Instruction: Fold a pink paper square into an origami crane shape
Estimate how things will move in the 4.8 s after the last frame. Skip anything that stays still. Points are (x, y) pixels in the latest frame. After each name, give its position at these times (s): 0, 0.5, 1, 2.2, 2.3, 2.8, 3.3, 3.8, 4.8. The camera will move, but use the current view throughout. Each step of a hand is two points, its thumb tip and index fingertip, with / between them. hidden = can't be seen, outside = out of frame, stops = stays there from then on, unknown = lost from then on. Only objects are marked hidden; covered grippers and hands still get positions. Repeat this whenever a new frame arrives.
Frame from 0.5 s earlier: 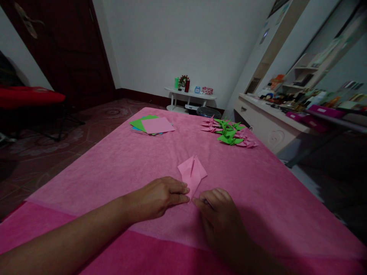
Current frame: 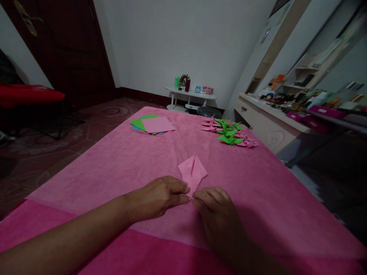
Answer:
right hand: (201, 208)/(190, 203) (201, 211)/(189, 204) (206, 215)/(192, 198) (209, 218)/(196, 200) (207, 212)/(196, 192) (198, 208)/(195, 182) (199, 171)/(201, 156) (201, 167)/(205, 150) (193, 178)/(194, 176)

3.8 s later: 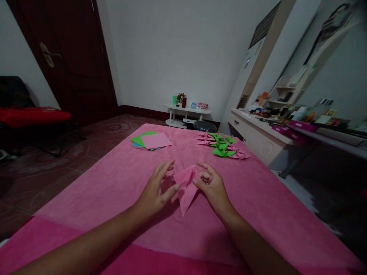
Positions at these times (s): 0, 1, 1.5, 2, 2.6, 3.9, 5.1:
folded pink origami paper: (187, 186) (183, 187) (185, 190) (187, 193) (184, 203) (185, 192) (186, 200)
left hand: (179, 186)/(179, 166) (183, 181)/(186, 188) (189, 187)/(184, 193) (186, 188)/(183, 198) (185, 186)/(182, 195) (179, 191)/(181, 190) (176, 198)/(181, 195)
right hand: (194, 179)/(198, 163) (186, 189)/(188, 188) (188, 184)/(192, 190) (189, 187)/(189, 192) (185, 196)/(185, 199) (192, 187)/(191, 180) (196, 195)/(192, 189)

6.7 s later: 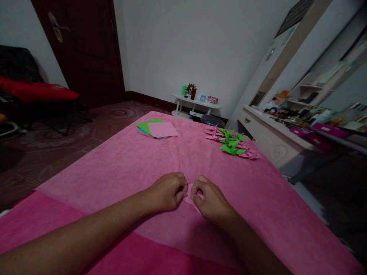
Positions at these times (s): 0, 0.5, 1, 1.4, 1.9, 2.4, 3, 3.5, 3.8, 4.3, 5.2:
folded pink origami paper: (189, 198) (189, 197) (190, 196) (189, 196) (188, 195) (189, 195) (193, 194) (191, 195) (194, 195) (201, 195) (195, 173)
left hand: (183, 193)/(183, 196) (182, 194)/(186, 189) (184, 194)/(189, 193) (181, 193)/(187, 193) (181, 194)/(187, 193) (181, 194)/(187, 192) (190, 201)/(183, 193) (166, 187)/(169, 188) (185, 190)/(174, 193) (183, 177)/(187, 180) (203, 166)/(187, 169)
right hand: (197, 193)/(194, 197) (197, 197)/(195, 192) (196, 197)/(190, 191) (197, 198)/(188, 191) (195, 197)/(183, 200) (197, 200)/(188, 207) (199, 201)/(191, 211) (201, 202)/(192, 210) (203, 203)/(193, 209) (208, 180)/(205, 168) (206, 161)/(208, 164)

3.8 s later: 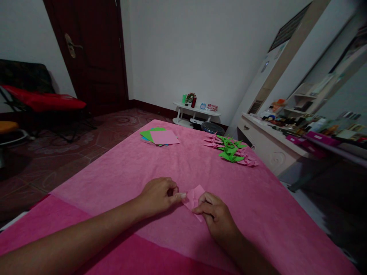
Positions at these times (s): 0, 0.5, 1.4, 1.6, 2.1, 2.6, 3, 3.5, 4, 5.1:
folded pink origami paper: (193, 201) (199, 200) (194, 179) (194, 173) (192, 174) (193, 181) (194, 184) (191, 189) (188, 190) (195, 177)
left hand: (184, 196)/(174, 198) (183, 183)/(186, 186) (201, 172)/(187, 175) (199, 165)/(188, 170) (197, 165)/(196, 168) (201, 172)/(198, 172) (201, 173)/(198, 174) (193, 167)/(185, 169) (187, 157)/(179, 169) unknown
right hand: (201, 208)/(192, 214) (205, 186)/(203, 174) (204, 168)/(206, 171) (206, 167)/(207, 175) (201, 171)/(203, 175) (200, 173)/(203, 177) (194, 178)/(196, 176) (190, 187)/(192, 184) (188, 187)/(190, 185) (196, 177)/(193, 174)

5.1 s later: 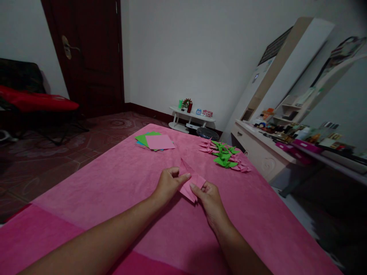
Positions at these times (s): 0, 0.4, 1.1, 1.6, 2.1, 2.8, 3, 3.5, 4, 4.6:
folded pink origami paper: (190, 183) (186, 178) (193, 179) (192, 181) (193, 180) (197, 179) (195, 181) (193, 180) (194, 186) (191, 179)
right hand: (191, 184)/(188, 181) (198, 180)/(194, 180) (199, 178)/(198, 181) (194, 184)/(196, 181) (199, 181)/(203, 183) (202, 180)/(206, 173) (201, 180)/(204, 175) (202, 179)/(203, 173) (198, 179)/(198, 180) (204, 174)/(200, 177)

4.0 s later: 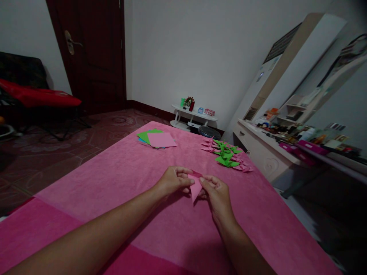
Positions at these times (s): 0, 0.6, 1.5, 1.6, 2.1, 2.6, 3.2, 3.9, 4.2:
folded pink origami paper: (196, 184) (193, 177) (196, 179) (196, 179) (193, 176) (179, 195) (175, 197) (179, 213) (183, 219)
left hand: (197, 182)/(195, 175) (190, 173)/(191, 175) (191, 175)/(198, 173) (193, 174)/(197, 176) (192, 172)/(191, 168) (175, 195)/(184, 182) (169, 196)/(176, 199) (161, 228)/(175, 230) (169, 240)/(181, 243)
right hand: (200, 178)/(200, 178) (206, 173)/(202, 175) (209, 171)/(205, 174) (209, 172)/(206, 173) (200, 177)/(206, 172) (199, 194)/(198, 186) (186, 206)/(178, 205) (191, 214)/(190, 220) (199, 234)/(198, 240)

